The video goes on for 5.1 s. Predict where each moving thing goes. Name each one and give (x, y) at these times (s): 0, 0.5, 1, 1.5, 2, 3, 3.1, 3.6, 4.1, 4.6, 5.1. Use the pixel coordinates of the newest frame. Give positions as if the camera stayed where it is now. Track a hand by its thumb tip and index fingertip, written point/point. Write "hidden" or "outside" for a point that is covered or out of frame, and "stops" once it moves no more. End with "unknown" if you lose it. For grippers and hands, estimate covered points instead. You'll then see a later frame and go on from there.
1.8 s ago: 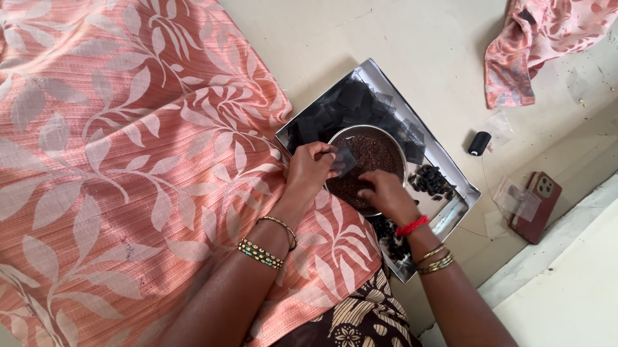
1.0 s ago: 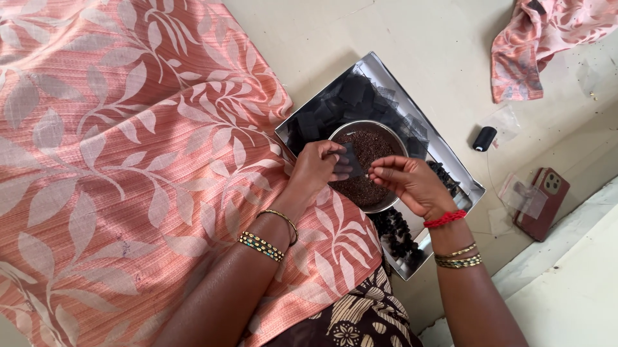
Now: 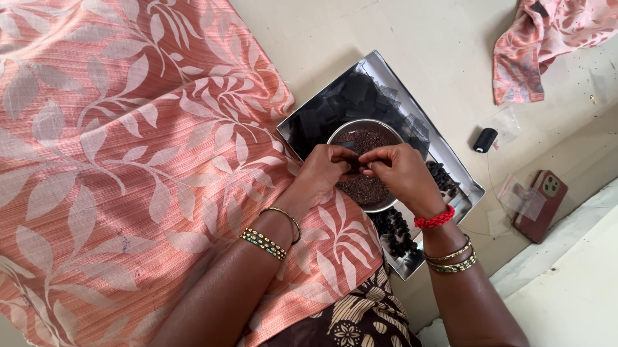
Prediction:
left hand: (351, 164)/(359, 160) (351, 164)/(359, 159) (350, 165)/(359, 159) (352, 164)/(357, 159) (352, 161)/(355, 156) (349, 160)/(357, 159) (349, 159)/(358, 159) (350, 158)/(358, 157) (349, 155)/(354, 154) (349, 140)/(358, 149) (354, 153)/(355, 151)
right hand: (373, 164)/(361, 161) (368, 162)/(364, 155) (382, 171)/(377, 165) (363, 167)/(361, 162) (370, 159)/(366, 157) (373, 160)/(365, 157) (374, 160)/(365, 158) (376, 160)/(367, 156) (364, 174)/(358, 151) (379, 153)/(374, 147) (375, 158)/(371, 150)

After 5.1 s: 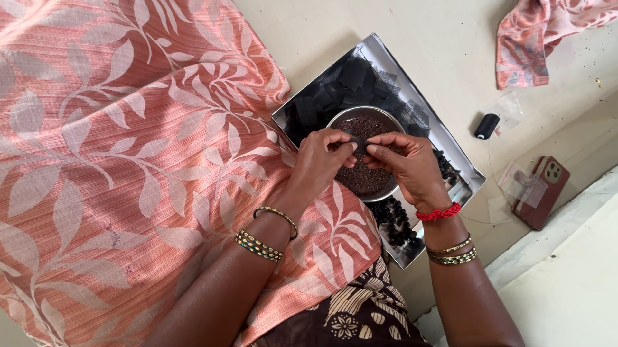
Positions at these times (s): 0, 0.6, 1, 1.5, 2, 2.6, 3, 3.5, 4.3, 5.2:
left hand: (353, 144)/(354, 142) (355, 148)/(353, 142) (354, 151)/(355, 143) (354, 147)/(358, 134) (362, 144)/(363, 141) (357, 145)/(355, 144) (359, 146)/(356, 144) (359, 147)/(356, 140) (359, 148)/(362, 147) (366, 155)/(365, 143)
right hand: (375, 149)/(371, 141) (368, 151)/(366, 146) (367, 150)/(363, 135) (369, 150)/(365, 146) (369, 145)/(368, 139) (366, 147)/(365, 139) (364, 148)/(362, 143) (363, 154)/(357, 141) (365, 152)/(362, 149) (375, 149)/(371, 149)

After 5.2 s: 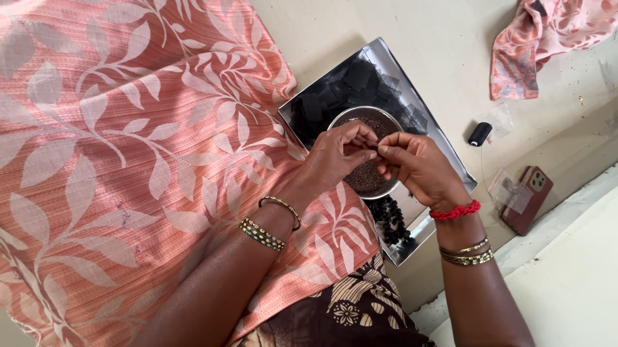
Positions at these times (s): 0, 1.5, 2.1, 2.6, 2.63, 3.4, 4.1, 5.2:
small black mesh fabric square: (376, 148) (376, 143) (375, 149) (370, 150) (370, 151) (431, 169) hidden hidden
small black mesh fabric square: hidden hidden hidden hidden hidden hidden (358, 87) (348, 133)
left hand: (375, 155)/(374, 143) (371, 137)/(371, 125) (372, 153)/(377, 145) (366, 146)/(368, 150) (367, 147)/(368, 150) (356, 155)/(356, 148) (354, 160)/(354, 155) (342, 133)/(343, 130)
right hand: (384, 150)/(379, 150) (383, 146)/(381, 142) (384, 148)/(382, 144) (374, 152)/(373, 149) (374, 152)/(373, 149) (433, 176)/(430, 170) (355, 102)/(359, 98) (367, 160)/(365, 152)

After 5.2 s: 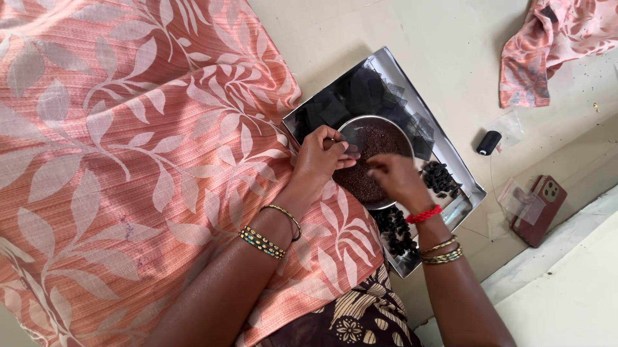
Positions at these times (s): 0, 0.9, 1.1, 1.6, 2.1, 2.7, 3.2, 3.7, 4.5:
left hand: (345, 143)/(346, 140) (348, 152)/(354, 153) (353, 159)/(359, 158) (354, 159)/(361, 158) (352, 158)/(358, 157) stops
right hand: (371, 169)/(370, 160) (386, 164)/(380, 159) (384, 155)/(375, 152) (373, 159)/(363, 152) (388, 159)/(380, 155) (376, 177)/(373, 171) (368, 155)/(363, 147) (372, 160)/(368, 153) (363, 164)/(361, 156)

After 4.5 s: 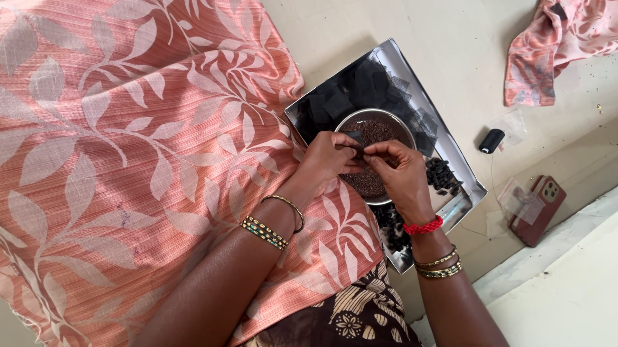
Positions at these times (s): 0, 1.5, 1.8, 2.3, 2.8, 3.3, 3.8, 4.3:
small black mesh fabric square: (357, 147) (376, 138) (377, 138) (378, 140) (378, 145) (374, 149) (378, 146) (379, 145)
left hand: (356, 149)/(361, 149) (358, 129)/(366, 130) (366, 138)/(372, 132) (371, 138)/(376, 131) (373, 146)/(373, 147) (374, 147)/(366, 136) (372, 142)/(376, 142) (374, 143)/(376, 140)
right hand: (367, 159)/(365, 151) (390, 144)/(390, 133) (387, 149)/(388, 138) (390, 147)/(389, 138) (380, 149)/(379, 139) (378, 152)/(373, 144) (391, 145)/(388, 138) (384, 144)/(381, 137)

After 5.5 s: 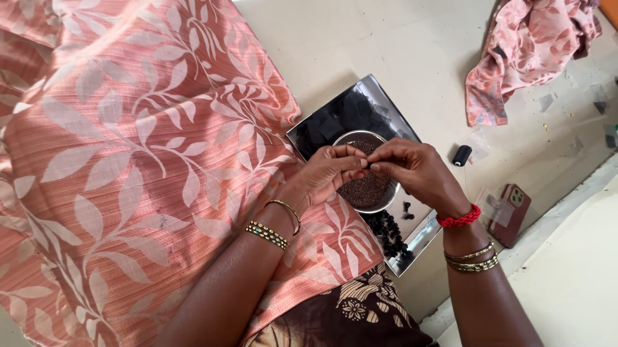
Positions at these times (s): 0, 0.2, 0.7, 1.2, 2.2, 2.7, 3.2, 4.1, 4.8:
left hand: (362, 161)/(362, 157) (364, 164)/(366, 161) (379, 169)/(377, 162) (366, 152)/(373, 156) (371, 169)/(372, 166) (367, 160)/(370, 156) (364, 157)/(369, 159) stops
right hand: (375, 168)/(368, 158) (376, 167)/(373, 165) (387, 160)/(384, 161) (382, 157)/(378, 154) (379, 164)/(375, 163) (378, 163)/(375, 164) (375, 161)/(369, 159) stops

